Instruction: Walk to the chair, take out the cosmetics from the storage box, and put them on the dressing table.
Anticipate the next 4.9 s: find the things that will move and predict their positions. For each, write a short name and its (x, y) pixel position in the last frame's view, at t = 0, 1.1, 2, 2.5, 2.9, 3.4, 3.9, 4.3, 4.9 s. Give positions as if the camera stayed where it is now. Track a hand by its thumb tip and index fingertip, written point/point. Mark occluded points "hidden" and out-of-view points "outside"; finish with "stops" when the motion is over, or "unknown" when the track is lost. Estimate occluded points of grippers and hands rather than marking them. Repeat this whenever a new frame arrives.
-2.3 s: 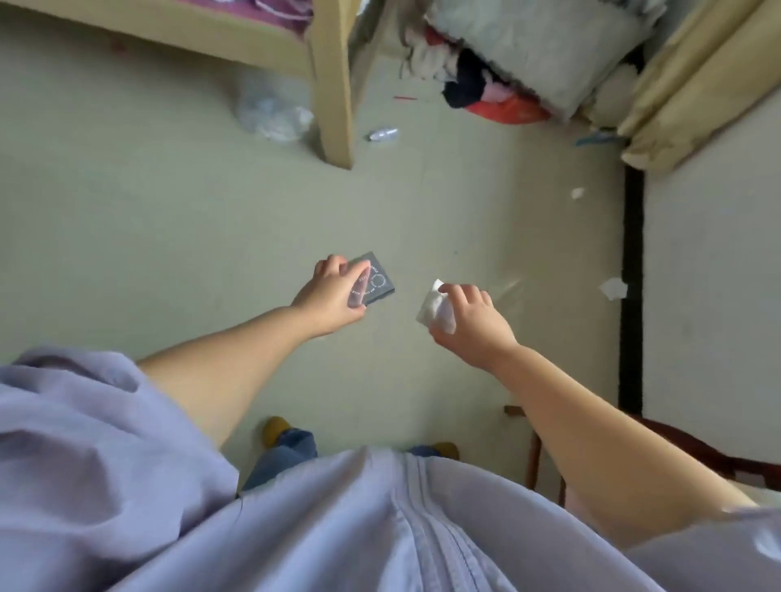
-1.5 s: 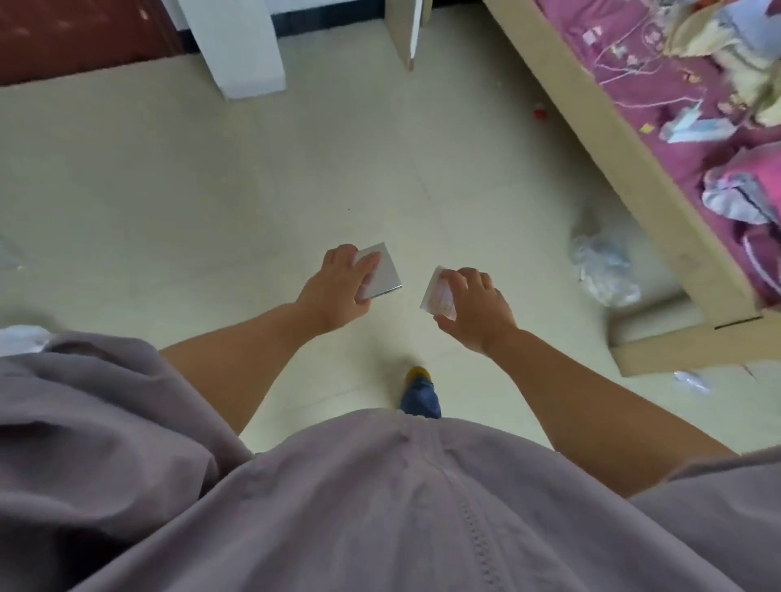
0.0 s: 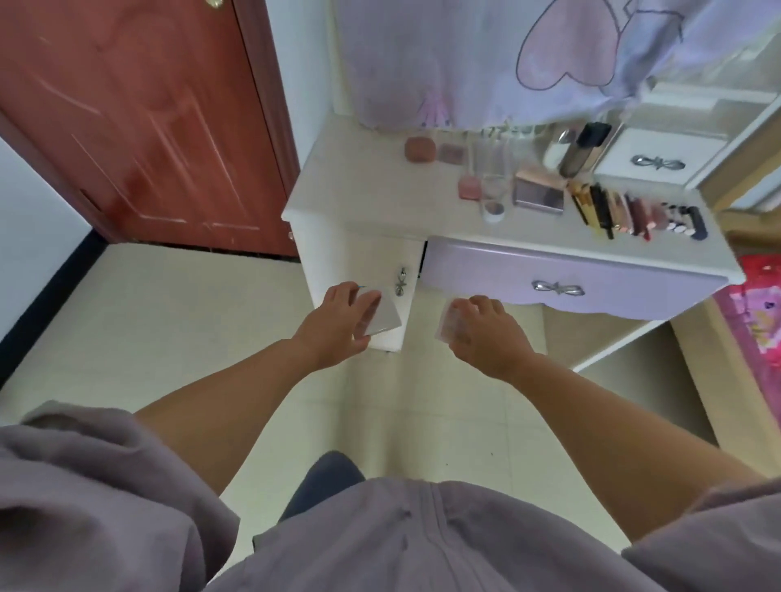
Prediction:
silver mirrored powder compact: (378, 312) (401, 175) hidden hidden hidden hidden hidden hidden hidden
clear white eyeshadow palette: (453, 323) (426, 182) hidden hidden hidden hidden hidden hidden hidden
left hand: (367, 335)/(371, 288) (392, 190)/(399, 170) (514, 319)/(549, 309) outside unknown
right hand: (457, 339)/(458, 304) (423, 191)/(428, 173) (505, 382)/(544, 402) outside unknown

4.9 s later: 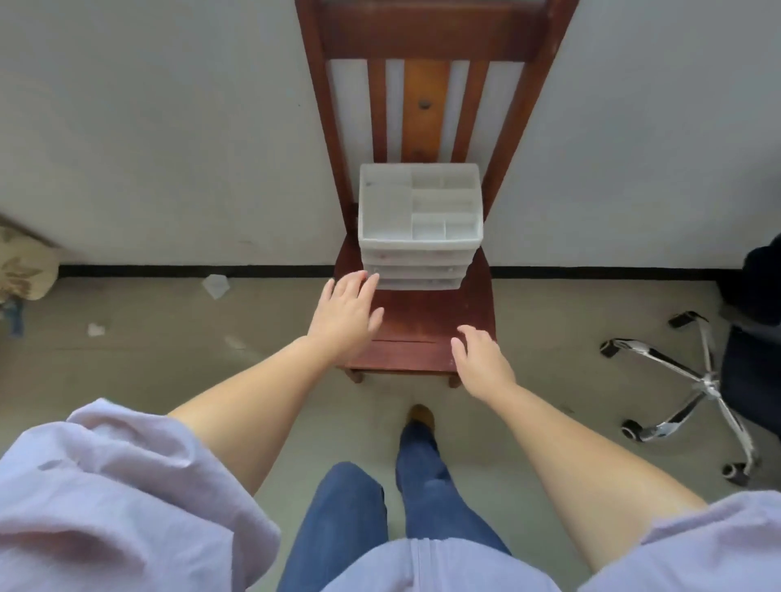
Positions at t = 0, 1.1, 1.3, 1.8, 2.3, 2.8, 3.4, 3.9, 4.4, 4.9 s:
peach four-pan makeup palette: hidden (397, 274) (397, 274) (402, 303) (392, 342) (397, 307) (337, 295) (182, 565) outside hidden
dark nine-pan eyeshadow palette: hidden (426, 283) (426, 283) (425, 301) (425, 315) (431, 291) (367, 285) (194, 499) outside hidden
clear plastic storage box drawer: (417, 283) (415, 304) (414, 294) (414, 294) (414, 294) (414, 274) (412, 272) hidden hidden hidden
left hand: (378, 306)/(372, 270) (376, 268)/(393, 238) (379, 268)/(396, 243) (391, 314)/(405, 281) (394, 352)/(392, 333) (401, 318)/(392, 286) (348, 315)/(314, 275) (231, 547)/(122, 580) outside unknown
right hand: (456, 339)/(458, 328) (417, 341)/(414, 333) (419, 345)/(407, 346) (432, 328)/(423, 303) (424, 349)/(421, 327) (435, 315)/(431, 285) (379, 312)/(364, 281) (242, 470)/(187, 465) outside unknown

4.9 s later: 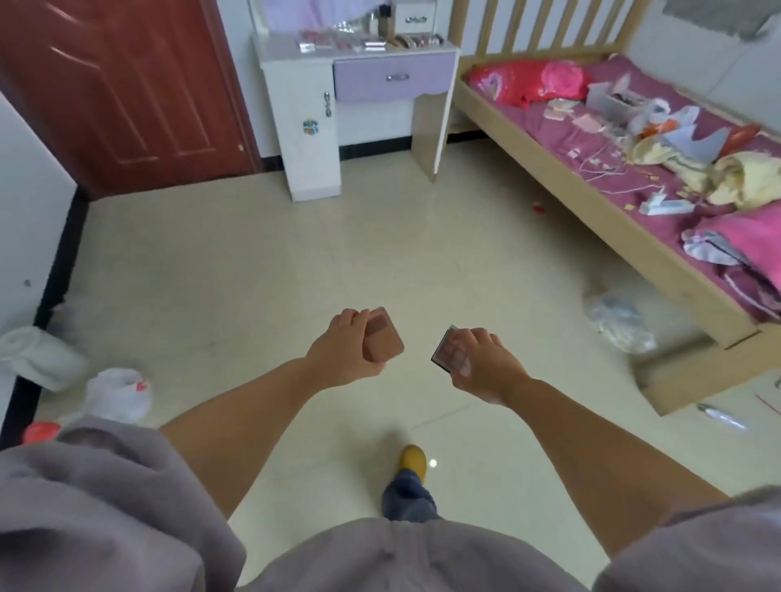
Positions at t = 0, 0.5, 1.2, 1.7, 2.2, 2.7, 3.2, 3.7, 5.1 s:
peach four-pan makeup palette: (381, 336) (310, 196) (266, 98) (288, 55) (284, 49) (280, 52) (272, 16) (276, 13) (267, 29)
dark nine-pan eyeshadow palette: (453, 352) (358, 193) (302, 95) (320, 53) (303, 49) stops
left hand: (384, 360)/(370, 311) (313, 210)/(298, 182) (266, 107)/(259, 90) (291, 62)/(280, 48) (286, 54)/(280, 43) (273, 48)/(268, 49) (267, 14)/(280, 16) (268, 7)/(285, 15) (295, 43)/(301, 48)
right hand: (455, 372)/(453, 337) (364, 212)/(360, 192) (307, 110)/(307, 99) (325, 62)/(322, 55) (309, 57)/(305, 53) (286, 52)/(282, 48) (273, 21)/(271, 13) outside/(280, 5) (309, 49)/(306, 48)

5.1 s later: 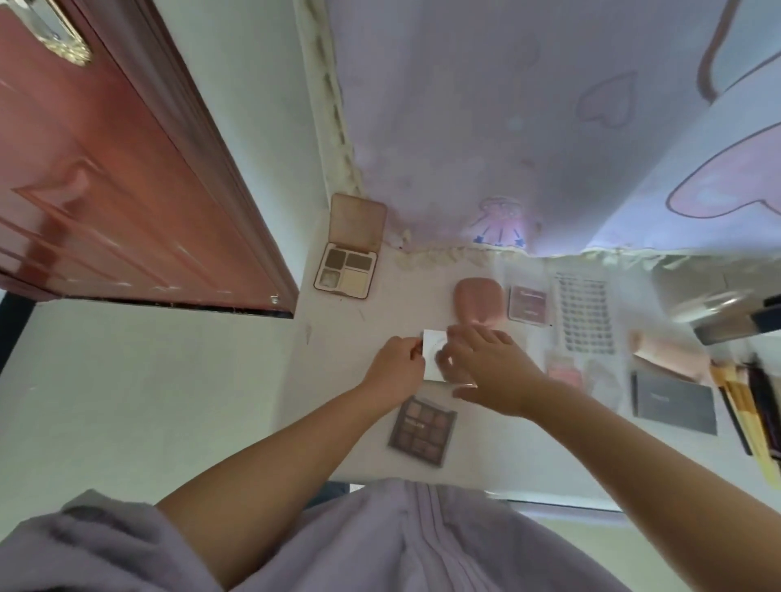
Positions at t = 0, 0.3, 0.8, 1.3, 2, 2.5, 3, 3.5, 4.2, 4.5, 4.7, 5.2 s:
silver mirrored powder compact: (437, 355) (424, 342) (439, 327) (442, 332) (441, 327) (438, 307) (378, 318) (336, 334) (328, 338) (330, 337) stops
left hand: (414, 352)/(429, 353) (406, 328)/(421, 340) (424, 294)/(452, 305) (439, 290)/(463, 298) (433, 283)/(461, 298) (433, 260)/(474, 291) (360, 299)/(407, 312) (338, 317)/(332, 304) (295, 341)/(311, 337) (300, 331)/(311, 325) (300, 330)/(310, 329) (385, 402)/(397, 394)
right hand: (452, 387)/(446, 353) (431, 371)/(433, 339) (405, 330)/(425, 304) (399, 324)/(416, 294) (418, 335)/(432, 283) (450, 317)/(462, 279) (421, 267)/(408, 272) (358, 285)/(349, 290) (355, 304)/(352, 315) (355, 304)/(357, 314) (353, 305)/(354, 311) (410, 459)/(417, 410)

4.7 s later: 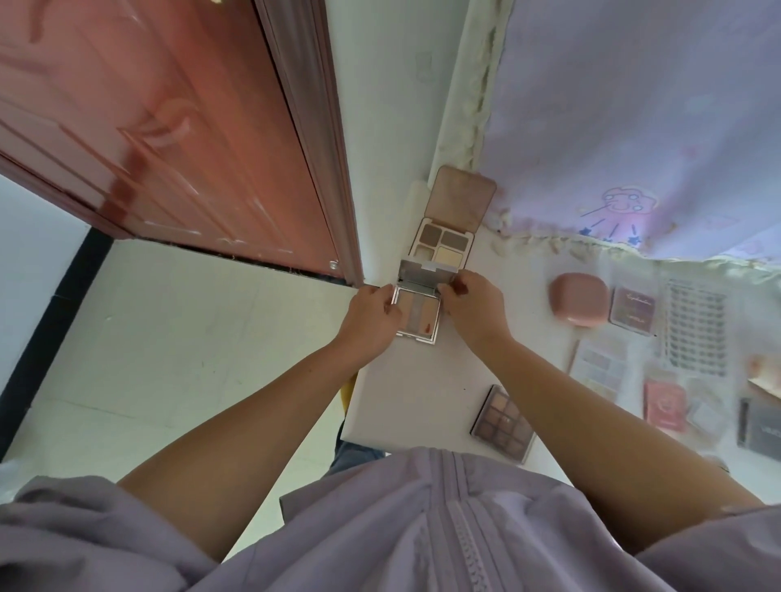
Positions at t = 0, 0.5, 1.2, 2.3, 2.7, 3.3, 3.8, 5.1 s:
dark nine-pan eyeshadow palette: (504, 424) (496, 420) (526, 394) (456, 365) (391, 393) (402, 383) stops
rounded pink cushion compact: (578, 299) (578, 299) (578, 299) (578, 299) (578, 299) (578, 299) (580, 299) (562, 338)
left hand: (390, 305)/(400, 304) (470, 390)/(479, 382) (506, 340)/(547, 367) (429, 363)/(446, 356) (352, 399)/(381, 390) (412, 378)/(432, 380) (555, 308)/(551, 291) (540, 308)/(596, 343)
right hand: (445, 286)/(444, 292) (488, 450)/(497, 402) (544, 388)/(544, 360) (491, 324)/(483, 326) (424, 353)/(412, 353) (497, 363)/(494, 351) (588, 319)/(585, 279) (608, 290)/(592, 277)

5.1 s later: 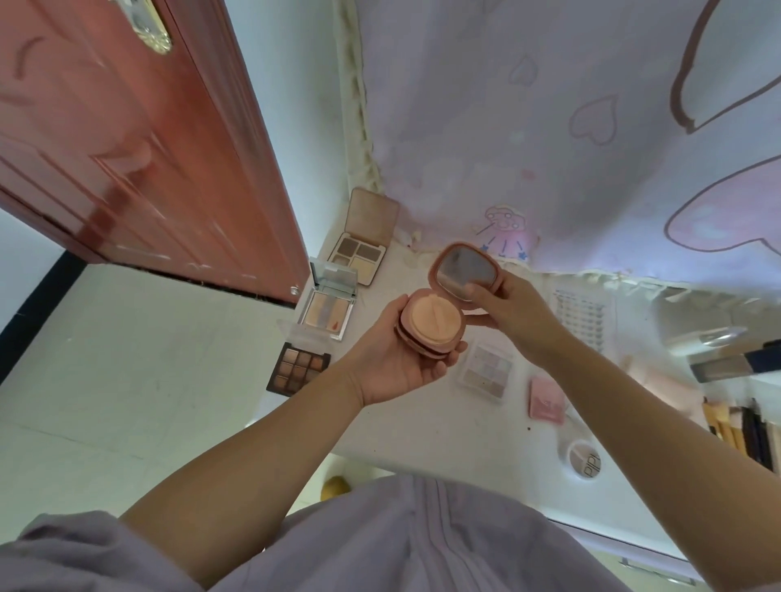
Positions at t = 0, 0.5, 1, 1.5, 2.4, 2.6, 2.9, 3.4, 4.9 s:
clear white eyeshadow palette: (486, 371) (486, 371) (486, 371) (479, 368) (405, 343) (402, 318) (390, 304) stops
rounded pink cushion compact: (431, 323) (424, 267) (411, 261) stops
left hand: (413, 298)/(461, 329) (401, 275)/(414, 278) (399, 264)/(403, 265) (460, 352)/(472, 358) (386, 326)/(424, 339) (373, 322)/(396, 327) (367, 315)/(380, 323) (390, 323)/(399, 331) (407, 345)/(379, 324)
right hand: (460, 279)/(454, 271) (446, 233)/(445, 235) (424, 235)/(430, 234) (477, 393)/(480, 364) (443, 305)/(435, 309) (432, 285)/(426, 285) (418, 274)/(417, 280) (427, 281)/(432, 271) (412, 253)/(404, 254)

